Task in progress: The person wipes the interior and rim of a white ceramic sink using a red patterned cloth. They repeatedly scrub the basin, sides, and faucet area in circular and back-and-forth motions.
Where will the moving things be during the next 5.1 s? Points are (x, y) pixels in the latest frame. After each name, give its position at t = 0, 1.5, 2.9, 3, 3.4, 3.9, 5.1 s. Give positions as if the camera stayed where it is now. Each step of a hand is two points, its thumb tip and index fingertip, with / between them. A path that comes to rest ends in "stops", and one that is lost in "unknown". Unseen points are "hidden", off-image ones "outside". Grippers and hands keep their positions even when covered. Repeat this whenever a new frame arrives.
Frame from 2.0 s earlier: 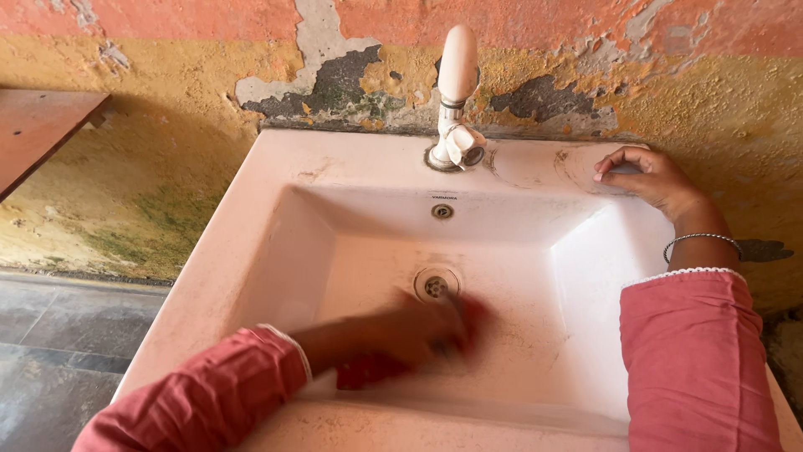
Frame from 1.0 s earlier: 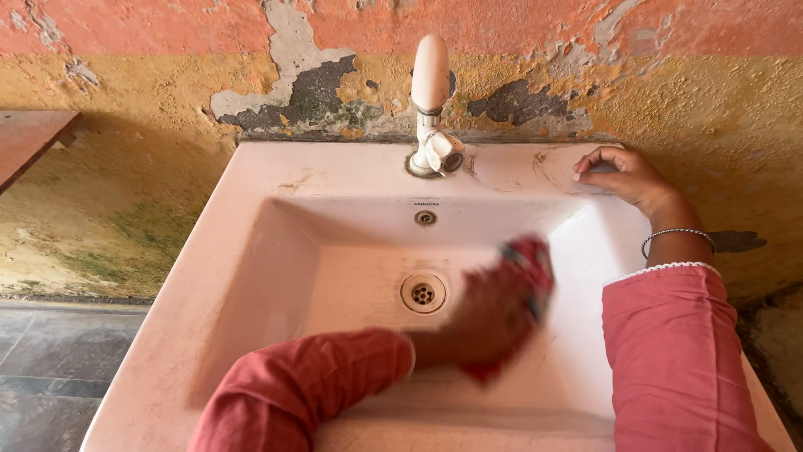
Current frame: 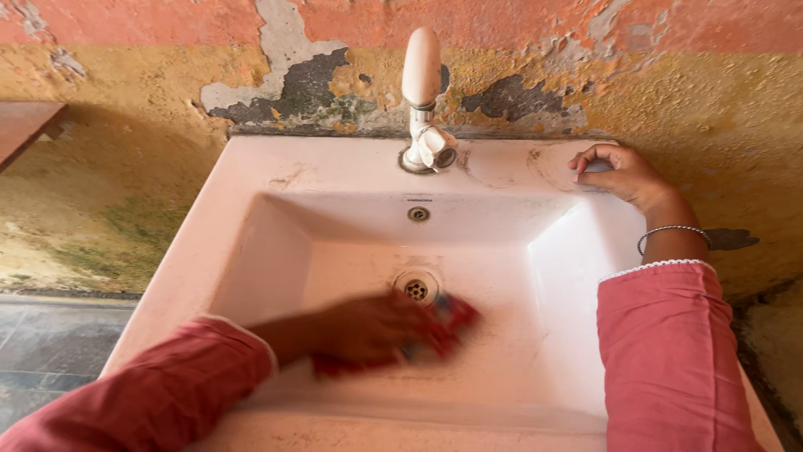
red patterned cloth: (420, 331) (501, 242) (484, 215) (441, 197) (282, 158) (276, 151) (548, 192)
left hand: (403, 352)/(436, 333) (461, 246)/(495, 231) (459, 241)/(484, 219) (423, 235)/(441, 204) (324, 156)/(310, 146) (296, 144)/(285, 131) (575, 167)/(569, 148)
right hand: (576, 182)/(576, 172) (579, 182)/(580, 171) (582, 181)/(586, 174) (586, 177)/(592, 170) (625, 151)/(637, 148) (617, 165)/(624, 162) (614, 167)/(622, 166)

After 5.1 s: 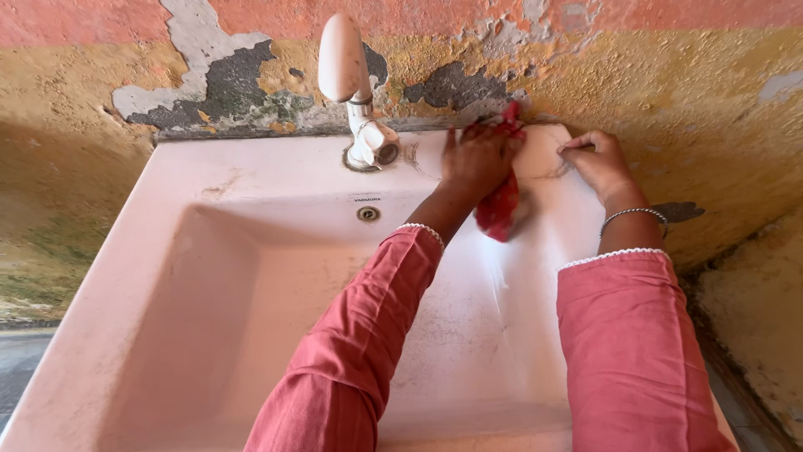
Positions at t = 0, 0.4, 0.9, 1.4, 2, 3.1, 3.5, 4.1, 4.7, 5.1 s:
red patterned cloth: (498, 182) (493, 179) (343, 214) (297, 175) (193, 215) (210, 240) (353, 309) (492, 319) (461, 289) (287, 233)
left hand: (522, 155)/(516, 135) (500, 175)/(511, 149) (340, 201)/(334, 173) (321, 182)/(308, 163) (194, 205)/(201, 174) (237, 226)/(225, 180) (357, 347)/(378, 305) (507, 346)/(505, 296) (456, 333)/(481, 310) (301, 249)/(339, 232)

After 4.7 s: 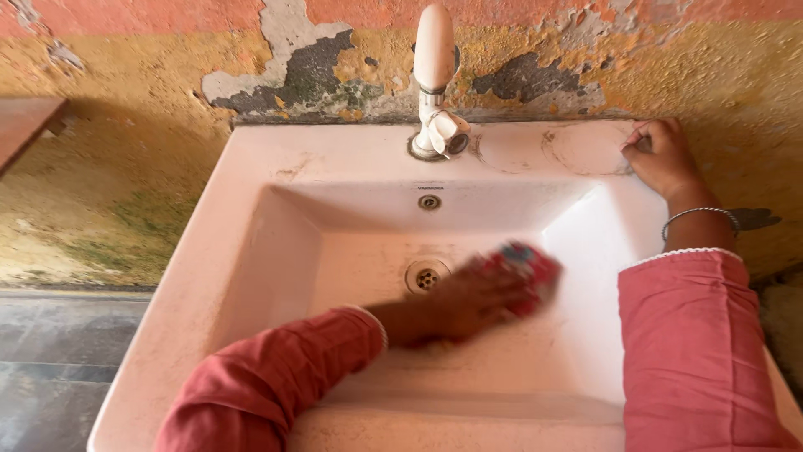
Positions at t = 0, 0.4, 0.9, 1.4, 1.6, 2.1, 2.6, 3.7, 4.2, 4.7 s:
red patterned cloth: (514, 279) (343, 212) (532, 205) (426, 182) (553, 209) (459, 208) (555, 206) (521, 265) (501, 251) (414, 266)
left hand: (507, 321)/(534, 301) (355, 229)/(392, 215) (484, 222)/(532, 214) (397, 189)/(446, 192) (508, 216)/(550, 205) (438, 226)/(477, 218) (536, 252)/(563, 223) (529, 309)/(545, 277) (517, 291)/(524, 251) (415, 302)/(438, 273)
right hand: (626, 149)/(635, 146) (623, 148)/(638, 149) (627, 154)/(639, 152) (618, 152)/(631, 150) (621, 151)/(632, 148) (613, 145)/(631, 148) (609, 150)/(623, 136) stops

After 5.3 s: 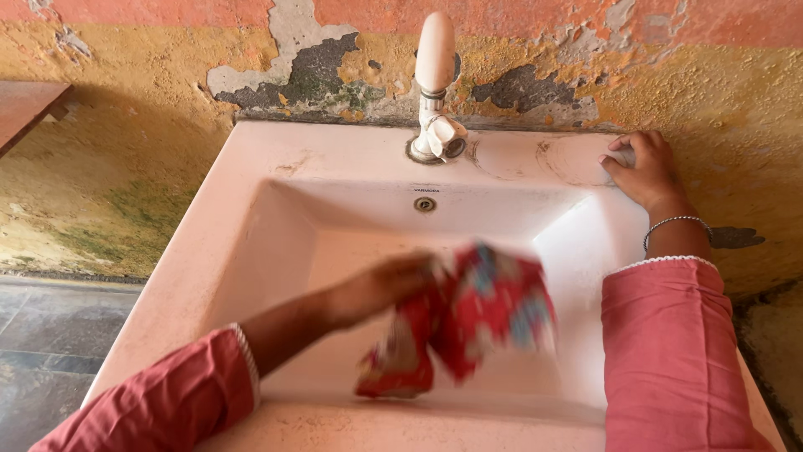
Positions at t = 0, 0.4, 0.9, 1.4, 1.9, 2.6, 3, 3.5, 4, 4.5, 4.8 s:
red patterned cloth: (464, 316) (436, 288) (481, 254) (494, 270) (532, 306) (464, 365) (321, 378) (408, 303) (508, 324) (518, 325) (433, 249)
left hand: (424, 279)/(435, 268) (457, 284)/(458, 251) (492, 315)/(509, 269) (488, 334)/(524, 283) (508, 350)/(548, 313) (463, 394)/(483, 393) (359, 337)/(371, 338) (401, 271)/(405, 257) (496, 357)/(528, 334) (503, 357)/(534, 338) (455, 291)/(473, 266)

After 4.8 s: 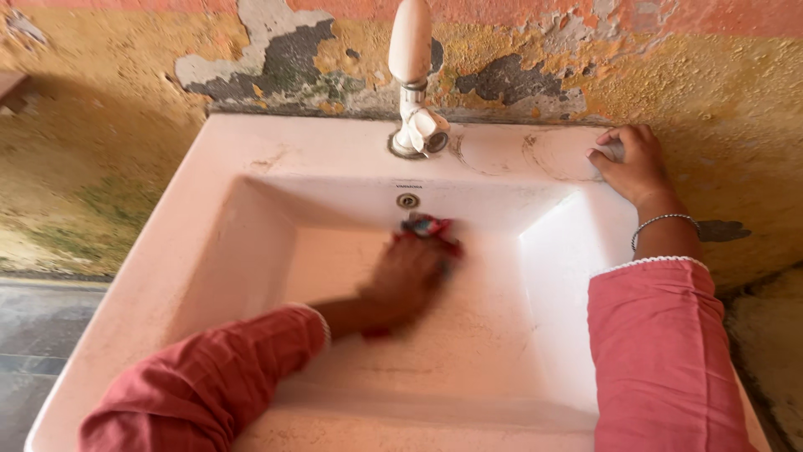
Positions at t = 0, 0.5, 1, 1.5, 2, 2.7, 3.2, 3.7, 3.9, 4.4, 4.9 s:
red patterned cloth: (423, 251) (431, 248) (406, 260) (356, 199) (307, 140) (255, 134) (349, 139) (392, 148) (340, 142) (371, 153) (261, 141)
left hand: (447, 294)/(464, 268) (451, 288)/(467, 258) (419, 275)/(437, 262) (385, 375)/(372, 358) (267, 106)/(247, 104) (259, 144)/(230, 127) (347, 151)/(332, 126) (385, 164)/(375, 135) (347, 159)/(338, 134) (382, 158)/(372, 132) (293, 136)/(277, 115)

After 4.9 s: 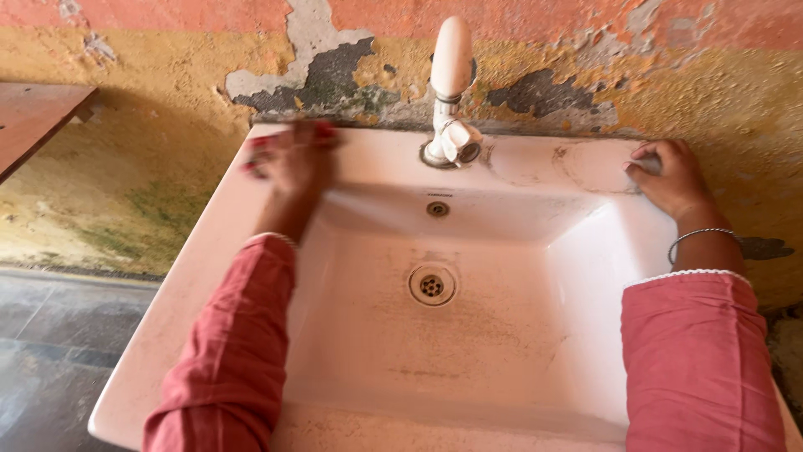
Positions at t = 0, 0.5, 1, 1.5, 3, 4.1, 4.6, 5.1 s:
red patterned cloth: (295, 146) (294, 144) (182, 336) (235, 190) (259, 139) (423, 196) (424, 193) (533, 165)
left hand: (325, 142)/(311, 122) (322, 156)/(315, 134) (182, 355)/(189, 310) (243, 203)/(251, 176) (321, 146)/(309, 131) (465, 189)/(449, 172) (470, 185)/(476, 166) (539, 182)/(540, 162)
right hand: (627, 169)/(640, 161) (629, 171)/(642, 163) (620, 165)/(631, 161) (624, 164)/(637, 161) (624, 169)/(637, 160) (627, 168)/(637, 161) (648, 160)/(657, 151) (669, 142)/(671, 146)

